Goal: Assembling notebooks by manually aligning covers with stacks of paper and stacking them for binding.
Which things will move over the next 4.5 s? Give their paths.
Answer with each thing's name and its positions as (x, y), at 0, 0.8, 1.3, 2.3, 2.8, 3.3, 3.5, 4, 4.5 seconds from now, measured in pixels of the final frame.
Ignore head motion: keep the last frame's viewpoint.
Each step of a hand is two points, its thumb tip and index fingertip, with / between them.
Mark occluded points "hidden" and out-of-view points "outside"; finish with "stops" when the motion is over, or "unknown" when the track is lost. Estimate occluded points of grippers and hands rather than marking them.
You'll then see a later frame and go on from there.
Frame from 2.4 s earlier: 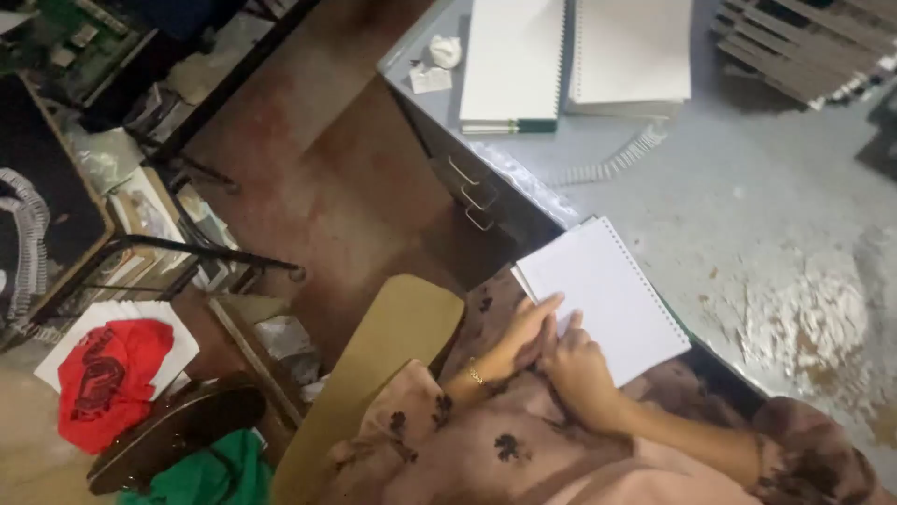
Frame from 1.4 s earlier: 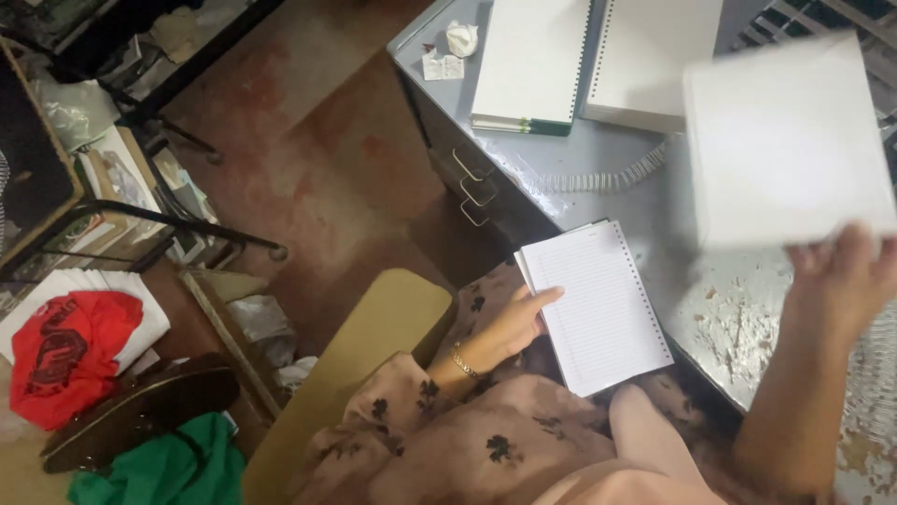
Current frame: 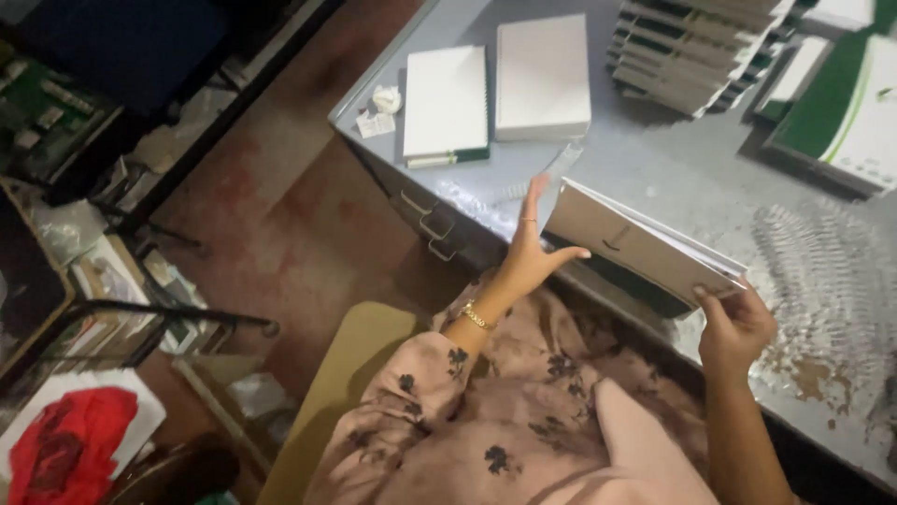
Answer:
notebook bundle with green and white cover: (645, 250) (677, 255) (679, 254) outside (846, 82) (832, 72) (825, 68) (801, 52) (801, 52)
left hand: (586, 253)/(534, 175) (601, 260)/(590, 231) (593, 257)/(586, 232) (812, 112)/(786, 93) (815, 103)/(787, 83) (472, 117)/(460, 114) (429, 143)/(393, 134) (427, 147)/(400, 142) (399, 135)/(395, 126)
right hand: (700, 286)/(710, 287) (704, 304)/(731, 281) (710, 309)/(723, 295) outside unknown

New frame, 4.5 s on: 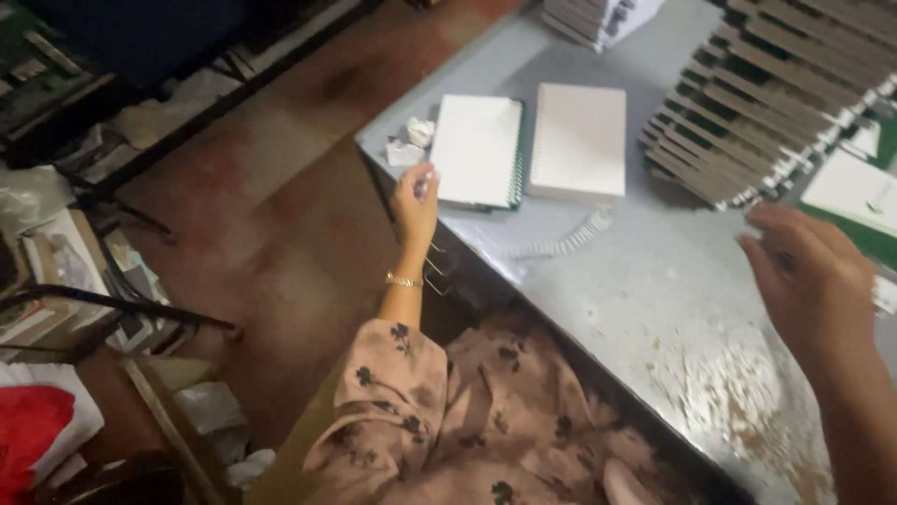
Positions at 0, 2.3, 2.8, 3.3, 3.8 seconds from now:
stack of punched lined pages: hidden hidden hidden outside (634, 304)
left hand: (434, 176)/(431, 166) (430, 174)/(441, 174) (432, 172)/(442, 171) (456, 194)/(489, 182) (585, 301)/(608, 302)

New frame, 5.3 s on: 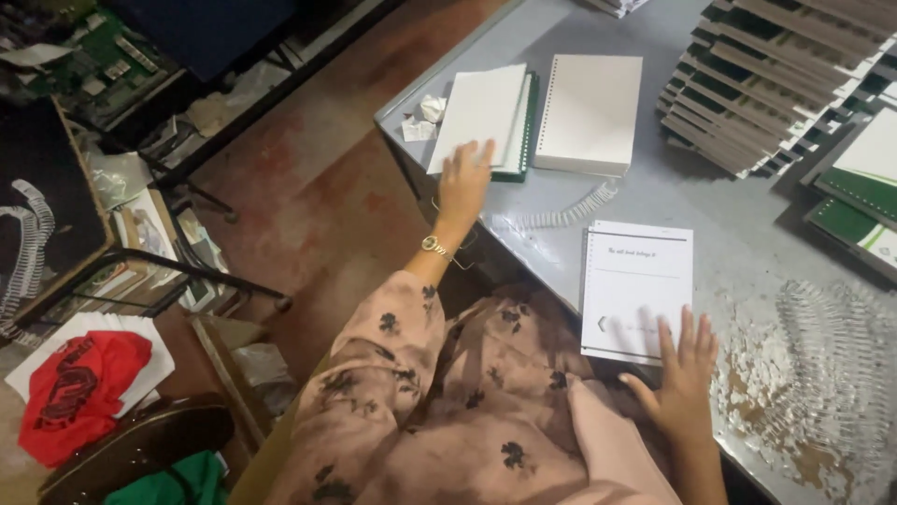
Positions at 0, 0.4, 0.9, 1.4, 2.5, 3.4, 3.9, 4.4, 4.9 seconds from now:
stack of punched lined pages: (638, 290) (638, 290) (638, 290) hidden hidden (600, 292) (573, 314) (552, 309) (554, 315)
green and white front cover: (482, 119) (558, 140) (704, 291) (643, 291) (634, 301) hidden hidden hidden hidden
left hand: (473, 167)/(484, 141) (485, 220)/(482, 226) (571, 316)/(571, 322) (583, 327)/(584, 326) (589, 336)/(574, 348) (514, 271)/(568, 291) (549, 311)/(549, 291) (540, 313)/(543, 296) (539, 314)/(542, 299)
right hand: (621, 377)/(658, 320) (647, 342)/(661, 305) (735, 346)/(762, 330) (688, 333)/(713, 321) (691, 372)/(690, 390) (599, 388)/(606, 349) (610, 274)/(606, 264) (597, 145)/(633, 149) (623, 153)/(660, 154)

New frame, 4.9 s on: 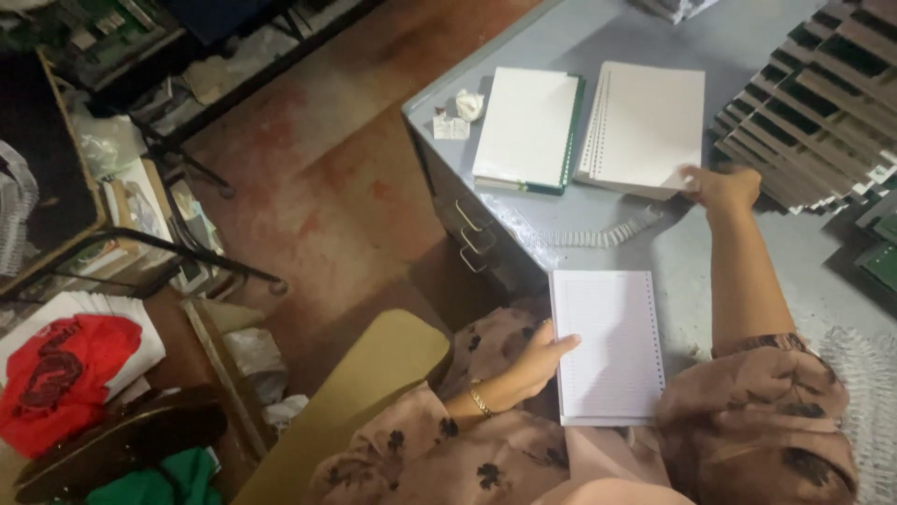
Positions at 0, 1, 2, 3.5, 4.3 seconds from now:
stack of punched lined pages: (607, 348) (614, 341) (625, 353) (685, 378) (704, 373)
green and white front cover: hidden hidden hidden (708, 328) (718, 308)
white back cover: (648, 125) (703, 322) (681, 361) hidden hidden
left hand: (579, 338)/(580, 320) (589, 333)/(587, 318) (624, 344)/(619, 314) (659, 287)/(650, 289) (661, 293)/(652, 267)
right hand: (680, 170)/(717, 174) (717, 381)/(734, 395) (655, 429)/(660, 401) (754, 373)/(749, 360) (771, 363)/(784, 345)

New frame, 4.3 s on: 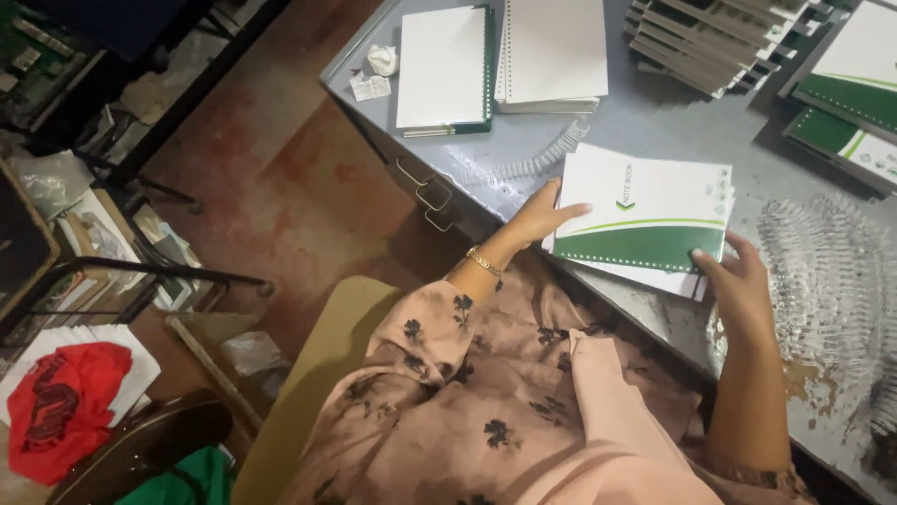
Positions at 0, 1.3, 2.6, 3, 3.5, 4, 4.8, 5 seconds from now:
green and white front cover: (645, 210) (634, 212) (627, 209) (627, 227) (637, 228) (632, 229) (632, 229) (617, 260)
left hand: (588, 208)/(581, 186) (570, 206)/(554, 190) (552, 187)/(543, 185) (562, 208)/(548, 205) (554, 218)/(539, 238) (542, 238)/(533, 240) (565, 237)/(545, 215) (548, 265)/(524, 231)
right hand: (699, 251)/(713, 232) (692, 273)/(714, 262) (713, 265)/(714, 256) (708, 263)/(715, 261) (676, 265)/(721, 251) (669, 268)/(716, 252) (690, 280)/(725, 263) (679, 304)/(722, 286)

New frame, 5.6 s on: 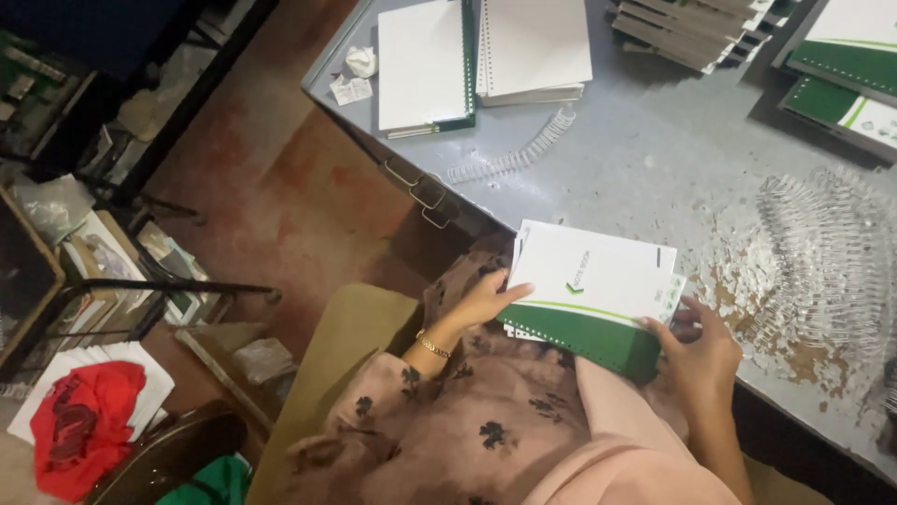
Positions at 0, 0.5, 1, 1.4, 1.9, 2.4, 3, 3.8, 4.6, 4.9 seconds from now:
stack of punched lined pages: hidden (643, 189) (672, 170) (687, 190) (678, 186) (679, 166) (670, 186) (663, 207) hidden hidden
green and white front cover: (591, 300) (628, 248) (660, 202) (672, 212) (668, 209) (664, 197) (658, 209) (656, 224) (618, 238) (623, 229)
left hand: (531, 290)/(531, 278) (544, 245)/(545, 212) (579, 199)/(577, 165) (596, 205)/(594, 174) (593, 207)/(580, 170) (588, 188)/(578, 158) (589, 210)/(571, 173) (566, 213)/(567, 194) (554, 224)/(556, 223) (553, 230)/(560, 208)
right hand: (648, 322)/(681, 303) (677, 277)/(701, 254) (715, 231)/(736, 218) (710, 235)/(759, 207) (693, 234)/(759, 210) (701, 228)/(752, 204) (689, 239)/(743, 211) (696, 247)/(733, 218) (685, 272)/(709, 258) (676, 285)/(721, 246)

